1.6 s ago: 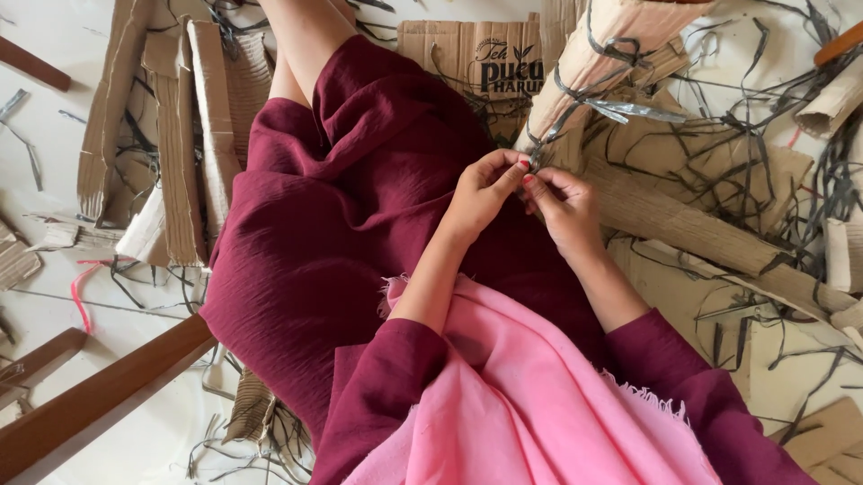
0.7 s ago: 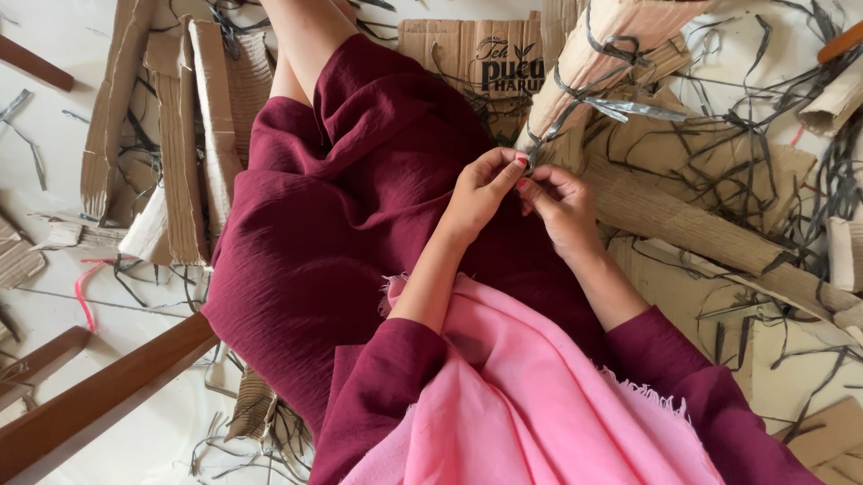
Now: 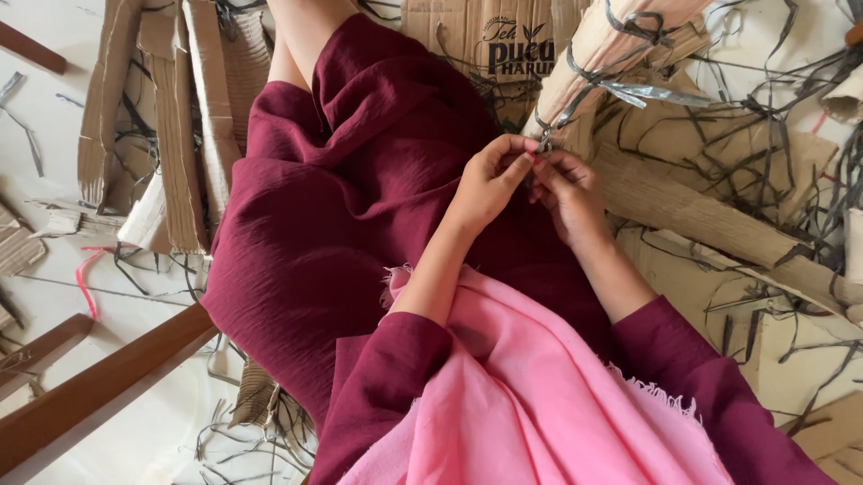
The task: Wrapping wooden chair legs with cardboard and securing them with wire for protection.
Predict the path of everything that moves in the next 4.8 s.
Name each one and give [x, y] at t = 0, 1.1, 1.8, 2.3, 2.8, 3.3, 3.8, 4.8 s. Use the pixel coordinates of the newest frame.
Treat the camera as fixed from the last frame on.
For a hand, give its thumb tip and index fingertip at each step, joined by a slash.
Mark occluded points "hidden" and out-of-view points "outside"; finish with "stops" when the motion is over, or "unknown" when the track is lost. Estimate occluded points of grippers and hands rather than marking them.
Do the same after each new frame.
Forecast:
right hand: [535, 160]/[538, 166] [535, 156]/[538, 166] [550, 145]/[565, 127] [557, 145]/[556, 134] [590, 135]/[580, 124] [534, 156]/[544, 142] [546, 144]/[553, 132] [530, 158]/[538, 135]

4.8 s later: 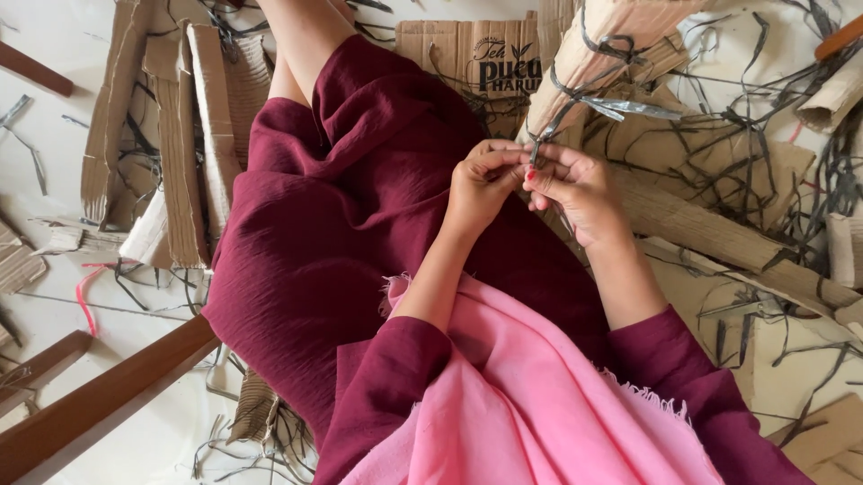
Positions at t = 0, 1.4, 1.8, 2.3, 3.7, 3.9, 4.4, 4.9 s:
right hand: [525, 171]/[532, 149] [538, 165]/[541, 159] [531, 166]/[533, 159] [535, 169]/[529, 165] [523, 180]/[521, 174] stops

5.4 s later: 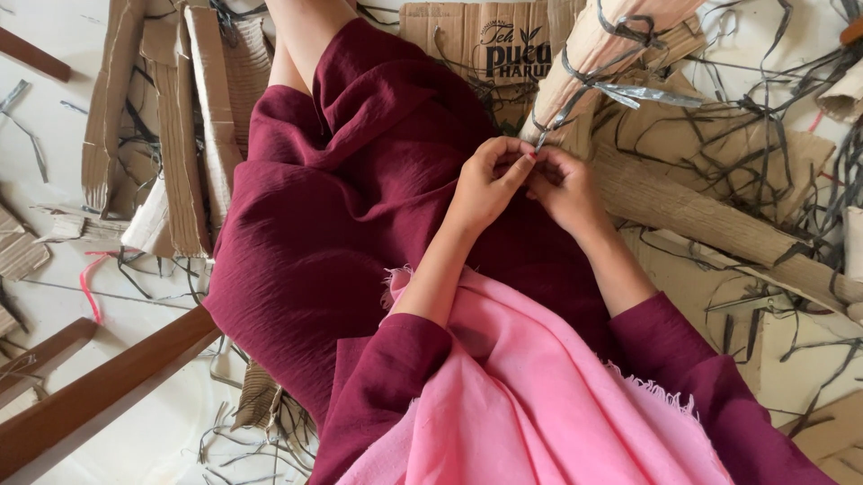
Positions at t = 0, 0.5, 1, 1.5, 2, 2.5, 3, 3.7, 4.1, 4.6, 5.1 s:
right hand: [531, 174]/[530, 163] [525, 177]/[524, 168] [519, 173]/[517, 167] [519, 175]/[519, 172] [523, 175]/[518, 177] [525, 174]/[522, 162] [540, 177]/[528, 167] [550, 147]/[543, 148] [554, 148]/[556, 141] [532, 169]/[529, 150] [539, 167]/[542, 158]

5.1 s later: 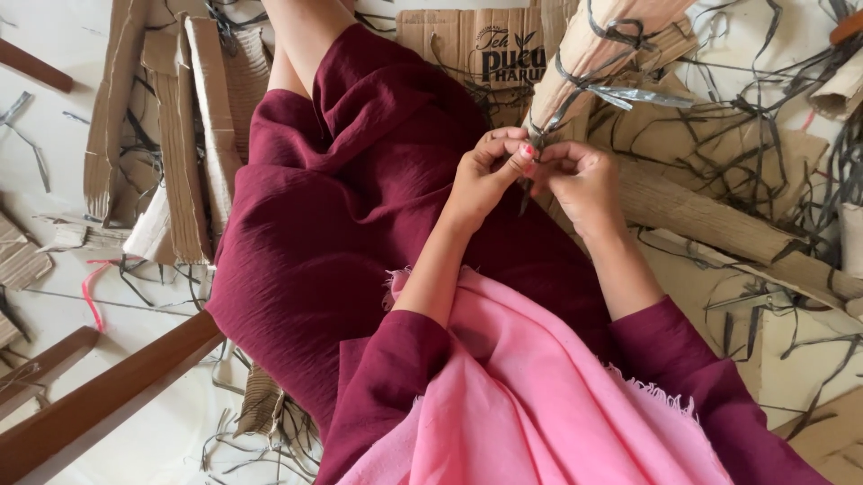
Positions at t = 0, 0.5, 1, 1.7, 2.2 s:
right hand: [536, 169]/[539, 160] [539, 153]/[537, 138] [536, 149]/[536, 137] [535, 150]/[544, 137] [546, 142]/[556, 130]

